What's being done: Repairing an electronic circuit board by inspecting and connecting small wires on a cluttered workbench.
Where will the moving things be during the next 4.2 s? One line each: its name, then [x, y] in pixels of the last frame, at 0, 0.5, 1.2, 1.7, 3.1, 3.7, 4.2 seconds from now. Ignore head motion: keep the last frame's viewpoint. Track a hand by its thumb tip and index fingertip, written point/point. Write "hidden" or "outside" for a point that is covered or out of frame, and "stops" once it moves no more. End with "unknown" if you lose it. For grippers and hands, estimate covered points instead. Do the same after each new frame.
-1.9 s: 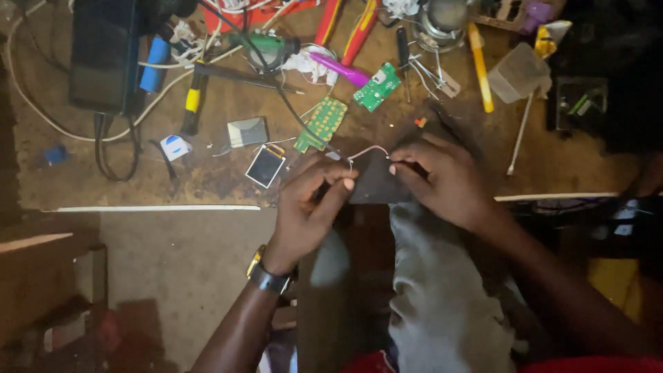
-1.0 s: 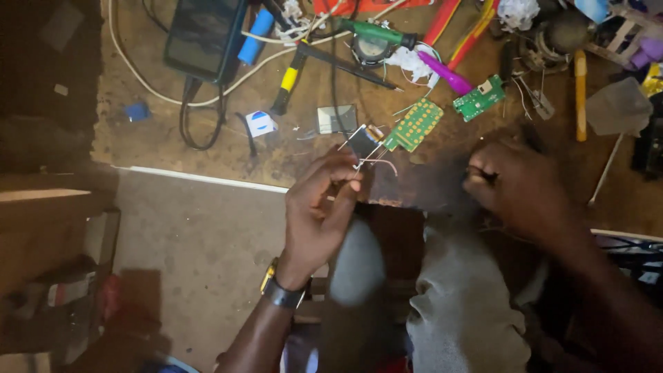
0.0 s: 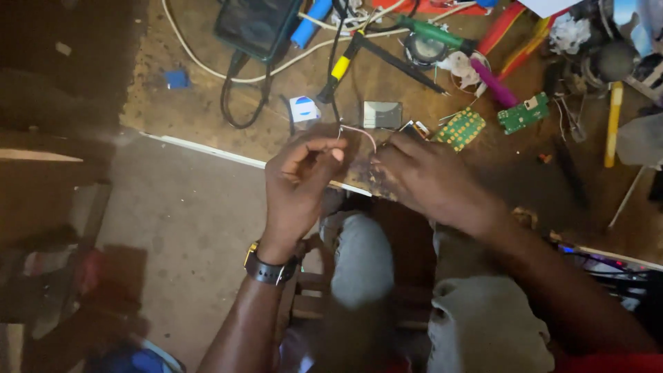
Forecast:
black cable with thin stripped wire ends: [331, 81] [338, 84] [343, 88] [343, 90] [370, 107] stops
left hand: [341, 150]/[343, 141] [346, 153]/[348, 140] [351, 152]/[356, 142] [355, 152]/[357, 142] [369, 158]/[375, 152] [371, 156]/[375, 147] [373, 159]/[375, 153]
right hand: [383, 169]/[380, 162] [380, 171]/[383, 165] [377, 167]/[380, 165] [392, 160]/[388, 157] [388, 155]/[380, 148] stops

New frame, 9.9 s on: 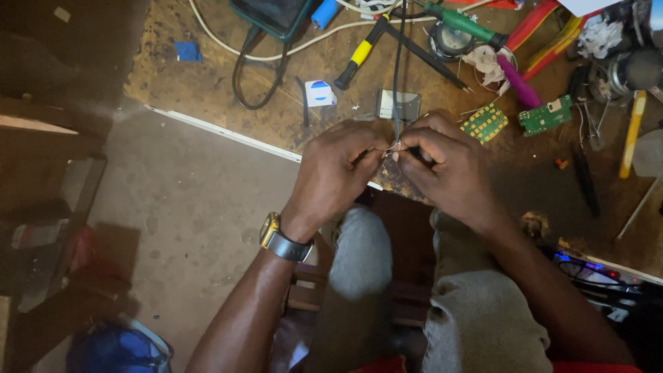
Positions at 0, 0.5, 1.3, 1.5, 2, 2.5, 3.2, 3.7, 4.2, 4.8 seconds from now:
black cable with thin stripped wire ends: [395, 93] [394, 93] [395, 93] [392, 93] [426, 97] [375, 97] [389, 95] [381, 98] [387, 97] [389, 96]
left hand: [386, 149]/[390, 145] [385, 150]/[388, 145] [384, 148]/[389, 138] [383, 149]/[386, 136] [384, 147]/[392, 145] [381, 154]/[392, 153] [371, 151]/[384, 148] [378, 150]/[387, 145] stops
right hand: [400, 151]/[400, 146] [400, 150]/[398, 145] [400, 151]/[399, 145] [402, 151]/[398, 147] [435, 145]/[435, 143] [416, 148]/[406, 138] [422, 146]/[416, 139] [405, 143]/[402, 141] [399, 145]/[401, 145] [400, 147]/[401, 146]

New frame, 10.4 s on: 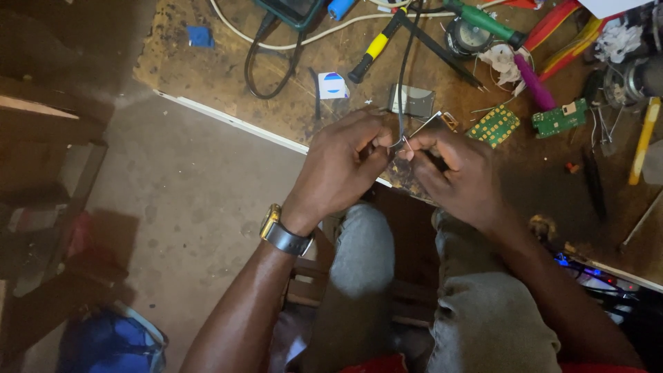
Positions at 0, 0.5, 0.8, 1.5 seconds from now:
left hand: [383, 146]/[391, 137] [388, 145]/[395, 138] [387, 146]/[395, 138] [381, 153]/[387, 151]

